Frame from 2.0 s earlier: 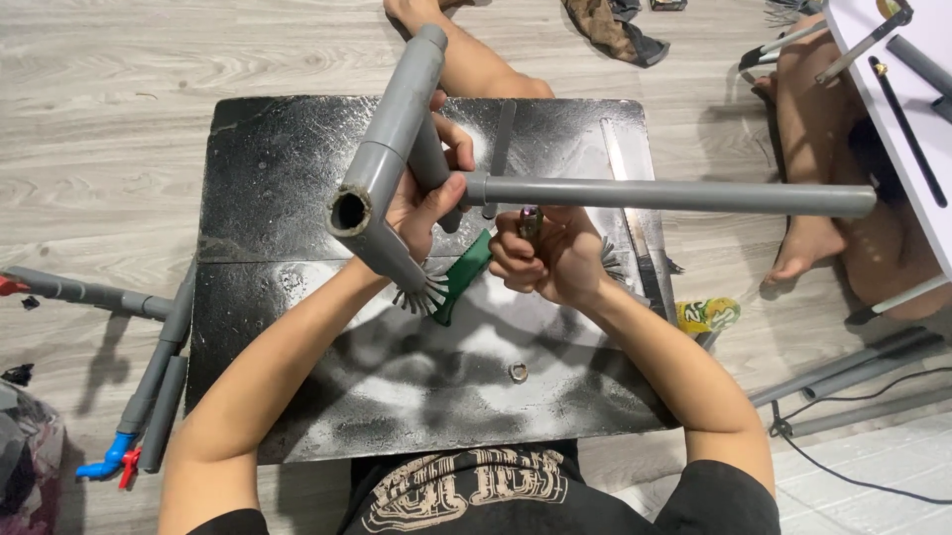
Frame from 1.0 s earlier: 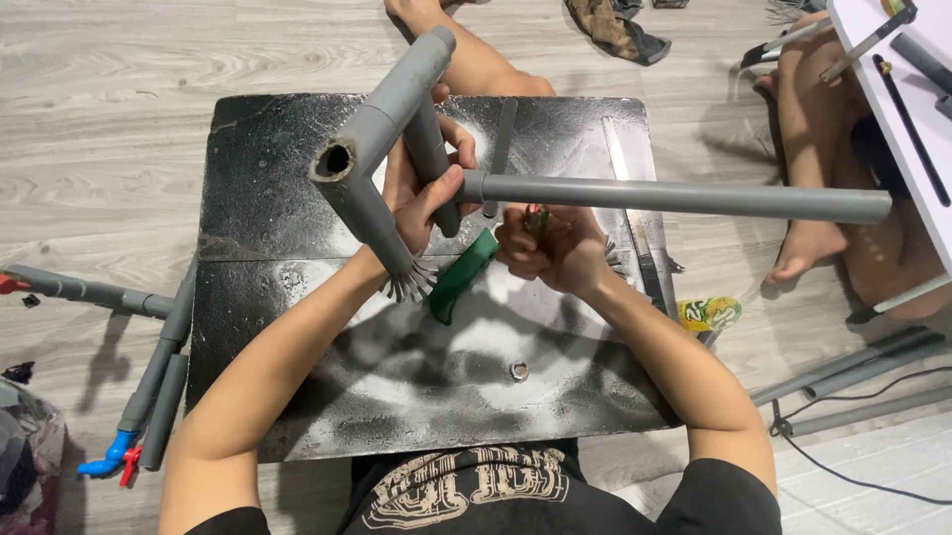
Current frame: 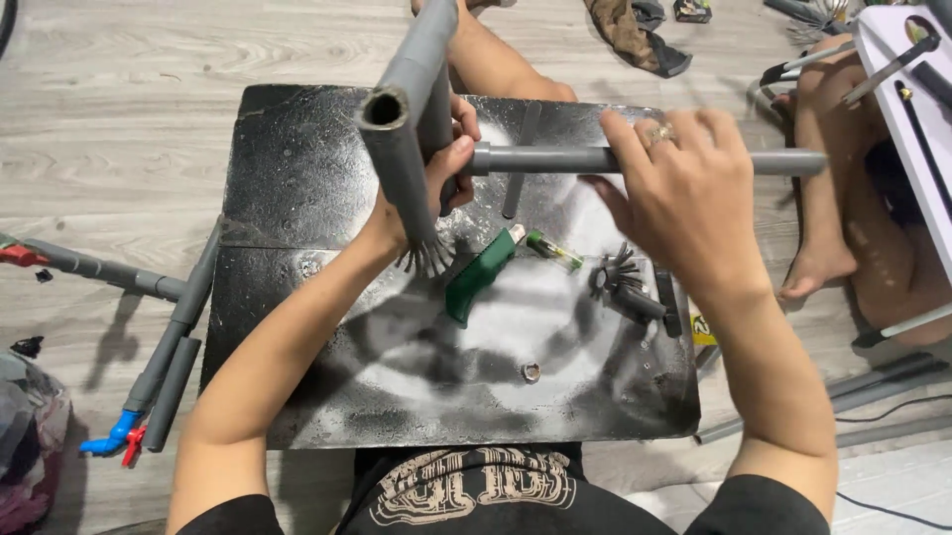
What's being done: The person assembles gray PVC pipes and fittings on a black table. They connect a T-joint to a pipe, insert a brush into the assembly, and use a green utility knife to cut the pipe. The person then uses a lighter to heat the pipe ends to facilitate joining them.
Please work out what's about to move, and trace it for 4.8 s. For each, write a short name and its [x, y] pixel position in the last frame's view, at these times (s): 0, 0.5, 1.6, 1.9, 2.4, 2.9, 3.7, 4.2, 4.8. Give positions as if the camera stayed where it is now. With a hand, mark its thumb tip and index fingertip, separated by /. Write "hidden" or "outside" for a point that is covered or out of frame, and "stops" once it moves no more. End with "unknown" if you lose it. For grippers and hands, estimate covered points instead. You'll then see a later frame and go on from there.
gray PVC pipe assembly with T-joint and frayed end: [419, 101] [408, 98] [387, 64] [391, 65] [414, 120] [437, 164] [447, 189] [445, 190] [432, 175]
long straight gray PVC pipe: [652, 160] [642, 172] [547, 45] [573, 52] [649, 66] [691, 93] [679, 98] [684, 99] [689, 88]
green lighter: [555, 251] [555, 251] [546, 228] [557, 198] [569, 201] [567, 191] [563, 182] [563, 178] [572, 176]
left hand: [472, 142]/[471, 126] [460, 145]/[463, 139] [421, 105]/[432, 83] [438, 105]/[433, 62] [495, 155]/[463, 121] [509, 160]/[474, 141] [511, 164]/[471, 167] [511, 166]/[474, 168] [503, 156]/[467, 152]
right hand: [592, 156]/[620, 114] [561, 162]/[619, 158] [560, 246]/[551, 229] [561, 227]/[543, 210] [589, 191]/[557, 226] [584, 165]/[578, 213] [579, 160]/[569, 212] [579, 157]/[569, 209] [598, 154]/[573, 206]

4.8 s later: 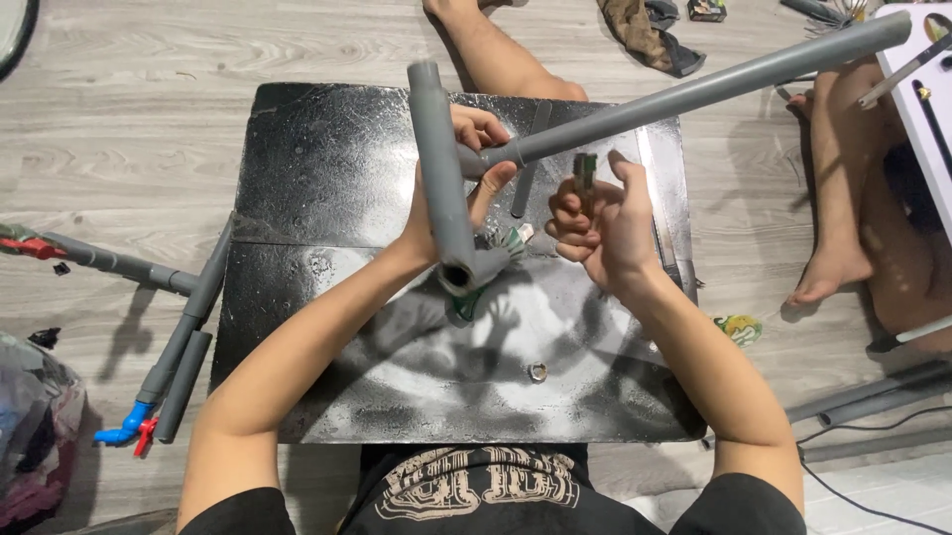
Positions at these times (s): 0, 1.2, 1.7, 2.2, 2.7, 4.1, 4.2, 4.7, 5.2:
gray PVC pipe assembly with T-joint and frayed end: [445, 171] [433, 81] [451, 80] [467, 92] [474, 90] [499, 114] [499, 111] [503, 112] [448, 87]
long straight gray PVC pipe: [707, 88] [716, 82] [648, 62] [607, 63] [515, 59] [415, 69] [424, 68] [451, 67] [603, 78]
green lighter: [585, 175] [581, 181] [555, 185] [538, 187] [525, 192] [495, 184] [496, 186] [503, 194] [562, 192]
left hand: [516, 153]/[480, 149] [497, 139]/[475, 101] [473, 111]/[491, 111] [481, 123]/[495, 145] [487, 140]/[493, 170] [486, 148]/[501, 144] [486, 146]/[499, 142] [490, 148]/[499, 147] [465, 123]/[474, 126]
right hand: [612, 154]/[585, 205] [597, 157]/[587, 207] [566, 158]/[568, 205] [543, 155]/[552, 205] [525, 156]/[539, 219] [485, 165]/[512, 215] [490, 165]/[513, 216] [499, 165]/[518, 211] [571, 167]/[565, 212]

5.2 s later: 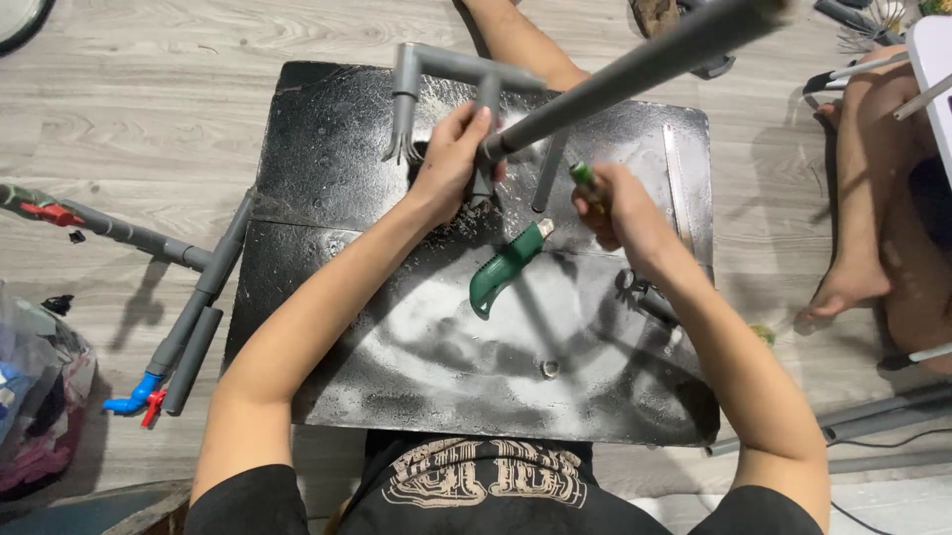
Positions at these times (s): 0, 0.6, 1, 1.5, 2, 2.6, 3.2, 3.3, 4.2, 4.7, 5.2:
gray PVC pipe assembly with T-joint and frayed end: [473, 74] [449, 126] [485, 160] [505, 175] [428, 77] [416, 57] [411, 50] [411, 50] [411, 57] [412, 59] [421, 57]
long straight gray PVC pipe: [632, 71] [613, 166] [596, 158] [590, 151] [608, 150] [626, 169] [619, 166] [619, 167] [610, 176] [611, 178] [632, 174]
green lighter: [588, 186] [530, 209] [536, 197] [535, 198] [572, 230] stops
left hand: [488, 112]/[497, 116] [476, 119]/[433, 80] [469, 143]/[472, 135] [474, 166]/[486, 149] [464, 90]/[432, 53] [460, 78]/[446, 63] [454, 74]/[434, 55] [453, 75]/[433, 54] [455, 81]/[445, 72] [455, 82]/[443, 70] [471, 84]/[452, 73]
right hand: [595, 161]/[586, 207] [537, 184]/[538, 231] [547, 172]/[543, 218] [545, 173]/[537, 219] [570, 168]/[606, 155] [571, 152]/[613, 153] [574, 153]/[600, 144] [574, 154]/[601, 144] [571, 161]/[590, 153] [569, 162]/[591, 155] [580, 161]/[611, 154]

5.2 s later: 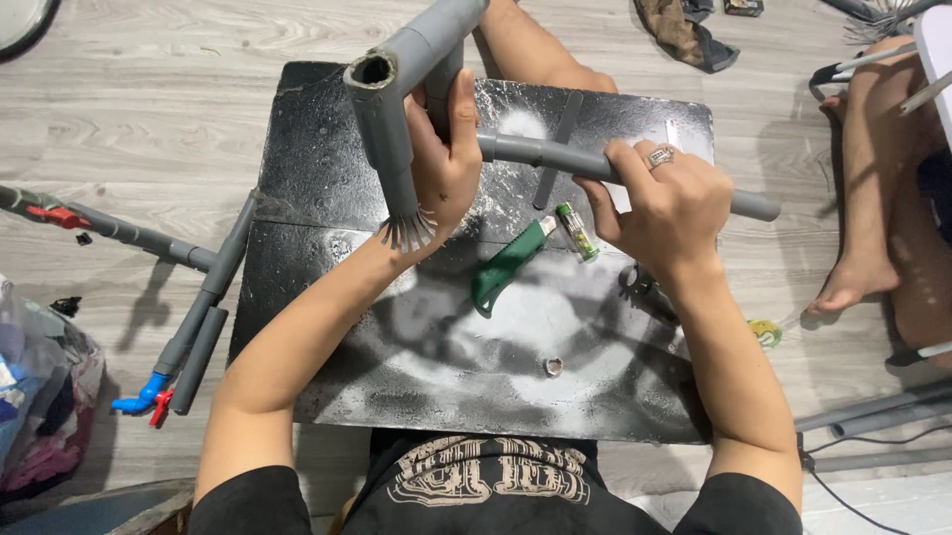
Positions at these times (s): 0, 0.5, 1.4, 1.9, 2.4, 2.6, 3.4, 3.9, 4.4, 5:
gray PVC pipe assembly with T-joint and frayed end: [421, 56] [424, 60] [420, 62] [426, 57] [446, 55] [452, 54] [470, 41] [471, 56] [458, 47] [450, 50]
long straight gray PVC pipe: [635, 172] [630, 180] [622, 180] [630, 180] [644, 179] [647, 179] [643, 176] [645, 187] stops
left hand: [471, 83]/[452, 72] [475, 86]/[464, 90] [468, 88]/[469, 102] [473, 85]/[470, 107] [489, 90]/[486, 103] [492, 92]/[491, 114] [477, 74]/[488, 69] [482, 98]/[487, 125] [475, 86]/[495, 144] [473, 89]/[506, 141]
right hand: [583, 159]/[614, 151] [580, 167]/[614, 165] [587, 163]/[608, 156] [581, 167]/[611, 156] [585, 170]/[627, 164] [583, 171]/[629, 170] [590, 165]/[627, 160] [585, 173]/[636, 188] [587, 165]/[624, 173] [597, 167]/[630, 161]

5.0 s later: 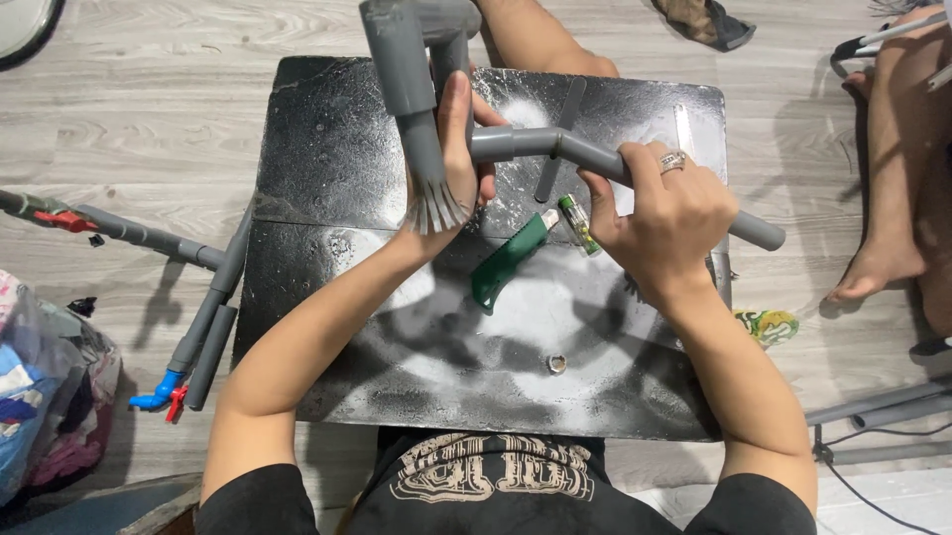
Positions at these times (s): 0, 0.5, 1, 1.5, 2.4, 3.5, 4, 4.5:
gray PVC pipe assembly with T-joint and frayed end: [434, 42] [433, 49] [438, 33] [456, 33] [474, 90] [455, 118] stops
long straight gray PVC pipe: [647, 178] [647, 183] [643, 180] [647, 174] [665, 146] [637, 159] stops
left hand: [459, 82]/[498, 134] [457, 86]/[482, 82] [461, 81]/[474, 40] [470, 71]/[484, 63] [474, 92]/[480, 149] [523, 161]/[514, 144] [520, 154]/[509, 144] [519, 151]/[507, 140]
right hand: [595, 158]/[628, 150] [594, 157]/[630, 147] [593, 161]/[626, 150] [588, 160]/[628, 162] [613, 126]/[622, 119] [594, 159]/[595, 137] stops

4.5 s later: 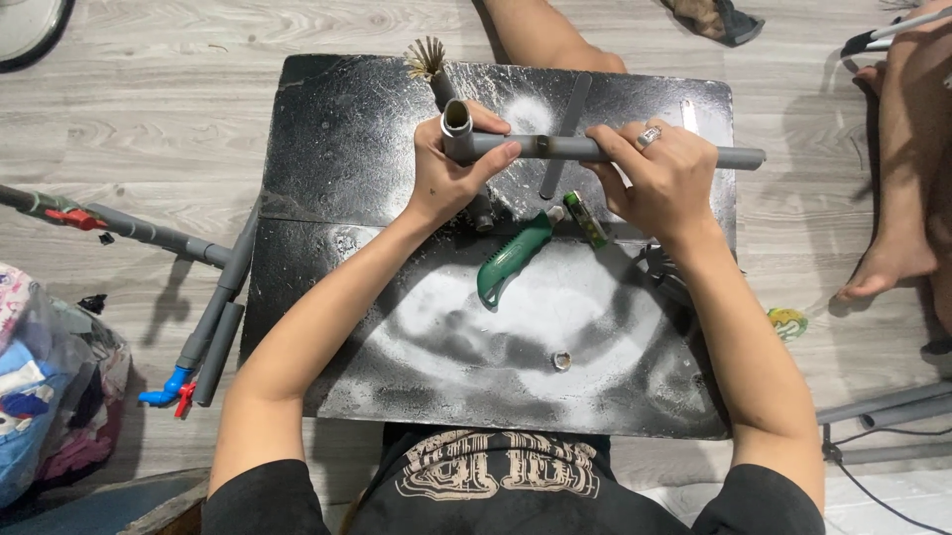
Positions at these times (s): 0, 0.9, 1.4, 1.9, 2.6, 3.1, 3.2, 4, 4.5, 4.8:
gray PVC pipe assembly with T-joint and frayed end: [451, 110] [456, 114] [440, 124] [421, 154] [428, 163] [402, 211] [391, 216] [418, 145] [391, 171] [388, 155]
long straight gray PVC pipe: [632, 152] [632, 150] [627, 158] [625, 149] [621, 148] [606, 222] [609, 230] [654, 164] [637, 175] [605, 180]
left hand: [519, 146]/[508, 136] [490, 143]/[503, 139] [474, 159]/[465, 165] [464, 198]/[466, 180] [471, 211]/[475, 186] [480, 266]/[438, 236] [480, 282]/[448, 252] [468, 238]/[472, 165] [443, 215]/[449, 140] [415, 195]/[451, 146]
right hand: [589, 150]/[593, 130] [595, 144]/[589, 127] [602, 141]/[594, 138] [604, 132]/[594, 143] [608, 137]/[589, 149] [601, 229]/[619, 210] [604, 237]/[626, 219] [676, 201]/[688, 170] [653, 206]/[646, 190] [637, 219]/[623, 205]

